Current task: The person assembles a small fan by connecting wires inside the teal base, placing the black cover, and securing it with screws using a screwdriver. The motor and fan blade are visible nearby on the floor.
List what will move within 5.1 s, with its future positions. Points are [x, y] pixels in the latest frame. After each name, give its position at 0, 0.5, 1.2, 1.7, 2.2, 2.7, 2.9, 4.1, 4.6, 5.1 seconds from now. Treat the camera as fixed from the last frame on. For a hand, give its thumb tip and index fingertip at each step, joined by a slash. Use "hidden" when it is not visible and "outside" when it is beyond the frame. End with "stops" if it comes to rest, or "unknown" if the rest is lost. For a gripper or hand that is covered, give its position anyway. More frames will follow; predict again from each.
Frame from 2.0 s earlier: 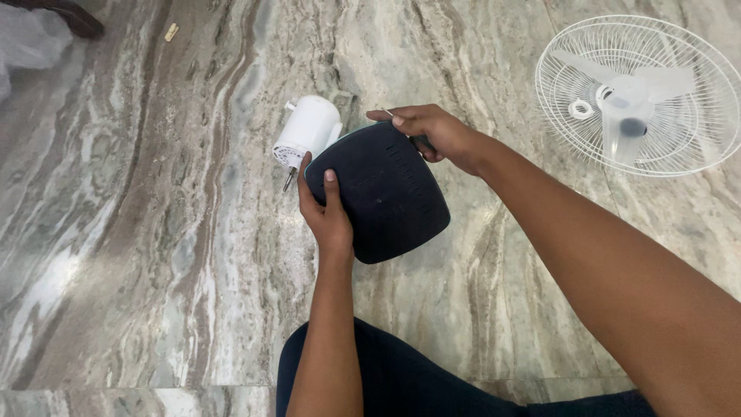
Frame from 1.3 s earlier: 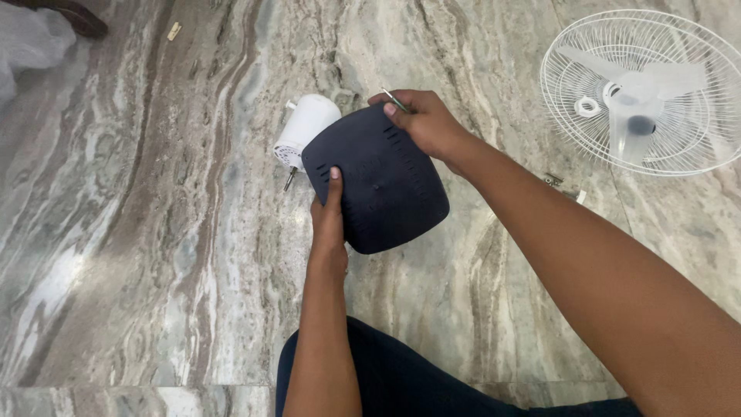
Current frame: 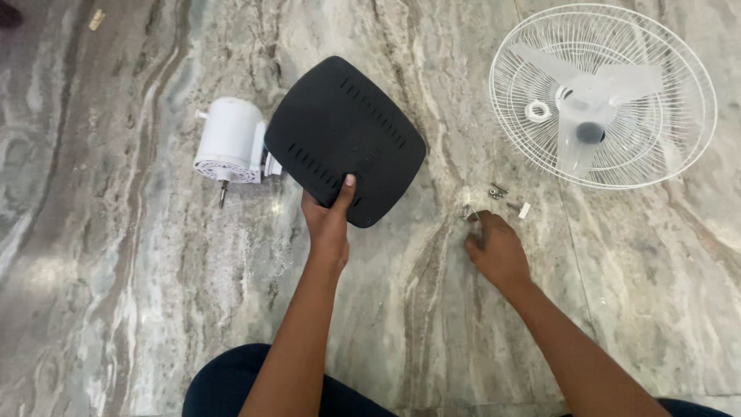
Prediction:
teal fan base with black cover: [345, 141] [329, 138] [335, 144] [350, 151] [346, 147] [356, 150] [360, 151] [346, 146] stops
green-handled screwdriver: [478, 229] [470, 220] [470, 223] [470, 205] [465, 222] [451, 227] [447, 227] [443, 213] [434, 213] [431, 216]
small silver screw: hidden hidden hidden [435, 206] [424, 214] [417, 220] [415, 220] [392, 218] [393, 219] [395, 211]
left hand: [353, 178]/[331, 161] [349, 181]/[316, 171] [356, 186]/[333, 172] [374, 193]/[363, 179] [366, 188]/[366, 177] [378, 193]/[373, 180] [383, 194]/[375, 180] [377, 199]/[355, 175] stops
right hand: [468, 237]/[472, 219] [467, 230]/[467, 218] [459, 222]/[463, 214] [445, 207]/[441, 205] [430, 226]/[430, 214] [424, 231]/[422, 220] [423, 230]/[421, 221] [437, 221]/[432, 208] [432, 221]/[427, 211] [431, 223]/[426, 214]

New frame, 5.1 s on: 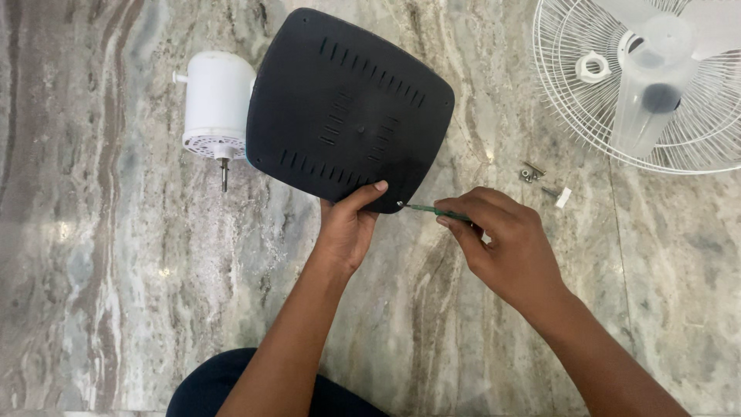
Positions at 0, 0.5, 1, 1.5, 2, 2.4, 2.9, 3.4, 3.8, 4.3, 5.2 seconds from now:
green-handled screwdriver: [445, 213] [443, 214] [445, 217] [438, 217] [450, 215] [433, 215] [431, 217] [436, 217] [428, 215] [433, 219] [436, 219]
right hand: [444, 222]/[439, 210] [440, 224]/[439, 211] [436, 226]/[443, 217] [443, 231]/[443, 216] [442, 225]/[443, 211] [439, 230]/[436, 214] [435, 233]/[437, 214] [432, 230]/[439, 216] [427, 229]/[434, 215] [434, 228]/[440, 219] [434, 229]/[443, 213]

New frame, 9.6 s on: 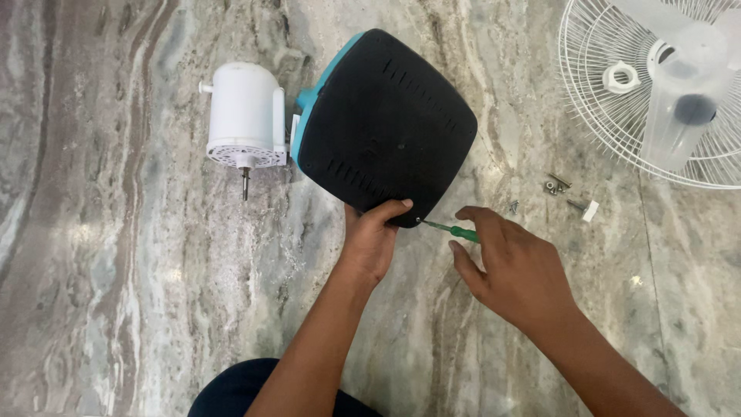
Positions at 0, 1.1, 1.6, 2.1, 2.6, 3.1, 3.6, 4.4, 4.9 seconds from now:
teal fan base with black cover: [383, 129] [383, 128] [388, 131] [385, 131] [386, 130] [385, 130] [398, 119] [397, 113] [398, 113]
green-handled screwdriver: [455, 231] [447, 235] [446, 236] [442, 235] [445, 236] [445, 237] [437, 235] [432, 239] [432, 241]
small silver screw: [418, 220] [416, 220] [416, 222] [413, 223] [414, 222] [412, 223] [390, 218] stops
left hand: [409, 204]/[373, 172] [408, 204]/[371, 175] [408, 207]/[377, 172] [406, 206]/[371, 179] [407, 206]/[377, 174] [404, 205]/[373, 177] [378, 178]/[387, 167] [360, 181]/[382, 177] [365, 182]/[379, 180]
right hand: [458, 244]/[469, 224] [445, 246]/[467, 247] [450, 248]/[457, 233] [447, 246]/[453, 237] [445, 248]/[457, 240] [444, 246]/[456, 242] [438, 245]/[444, 227] [438, 253]/[437, 235] [434, 253]/[433, 235]

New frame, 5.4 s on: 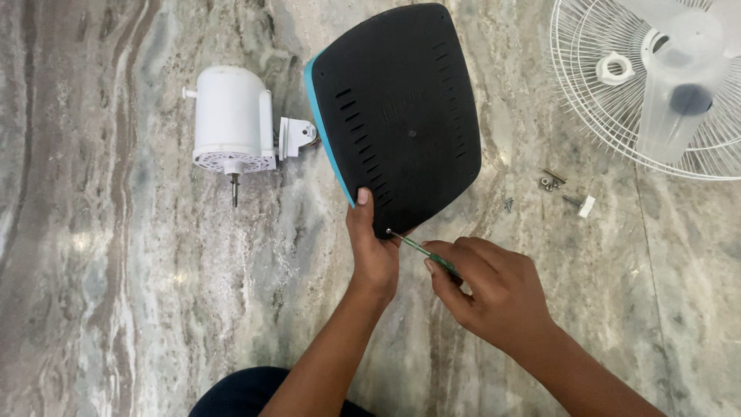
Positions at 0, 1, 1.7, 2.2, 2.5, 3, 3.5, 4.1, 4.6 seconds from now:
teal fan base with black cover: [393, 118] [405, 133] [407, 131] [410, 132] [415, 135] [413, 138] [416, 137] [380, 106] [393, 110]
green-handled screwdriver: [432, 256] [432, 258] [420, 247] [419, 249] [421, 253] [422, 255] [432, 267] [448, 228] [428, 244]
small silver screw: [389, 231] [395, 235] [393, 233] [394, 236] [396, 238] [396, 239] [397, 238] [376, 220] [389, 224]
left hand: [358, 189]/[379, 176] [377, 198]/[388, 181] [374, 194]/[387, 180] [383, 196]/[390, 180] [384, 198]/[395, 182] [386, 201]/[390, 182] [388, 202]/[392, 183] [329, 184]/[376, 158] [345, 186]/[391, 163]
right hand: [431, 267]/[429, 247] [426, 253]/[417, 265] [427, 268]/[430, 243] [429, 269]/[434, 251] [427, 263]/[423, 254] [430, 255]/[418, 268] [435, 258]/[423, 275] [461, 232]/[438, 241] [440, 266]/[423, 234]

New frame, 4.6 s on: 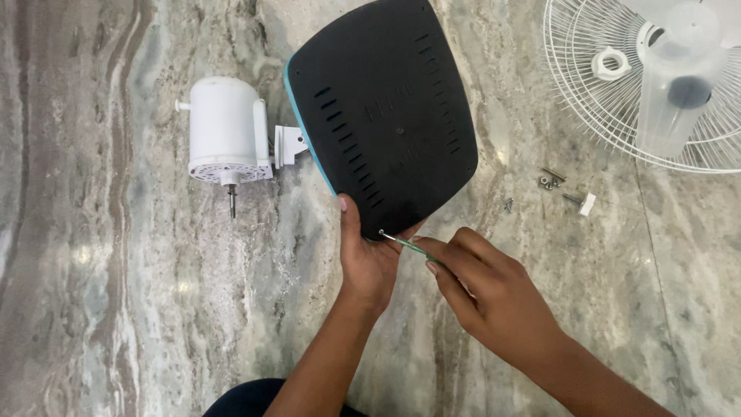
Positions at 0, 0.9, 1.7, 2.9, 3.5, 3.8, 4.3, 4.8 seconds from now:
teal fan base with black cover: [382, 117] [397, 127] [400, 130] [392, 132] [396, 132] [388, 130] [276, 112] [282, 112]
green-handled screwdriver: [421, 251] [409, 243] [417, 251] [425, 249] [425, 251] [441, 250] [542, 204] [543, 204]
left hand: [335, 196]/[382, 170] [365, 192]/[393, 181] [373, 201]/[380, 175] [348, 194]/[378, 179] [356, 196]/[380, 181] [345, 193]/[375, 176] [283, 178]/[287, 164] [272, 184]/[284, 168]
right hand: [434, 272]/[416, 241] [447, 269]/[422, 239] [423, 267]/[414, 248] [435, 268]/[430, 244] [432, 267]/[429, 246] [441, 255]/[436, 239] [539, 182]/[530, 201] [527, 215]/[537, 200]

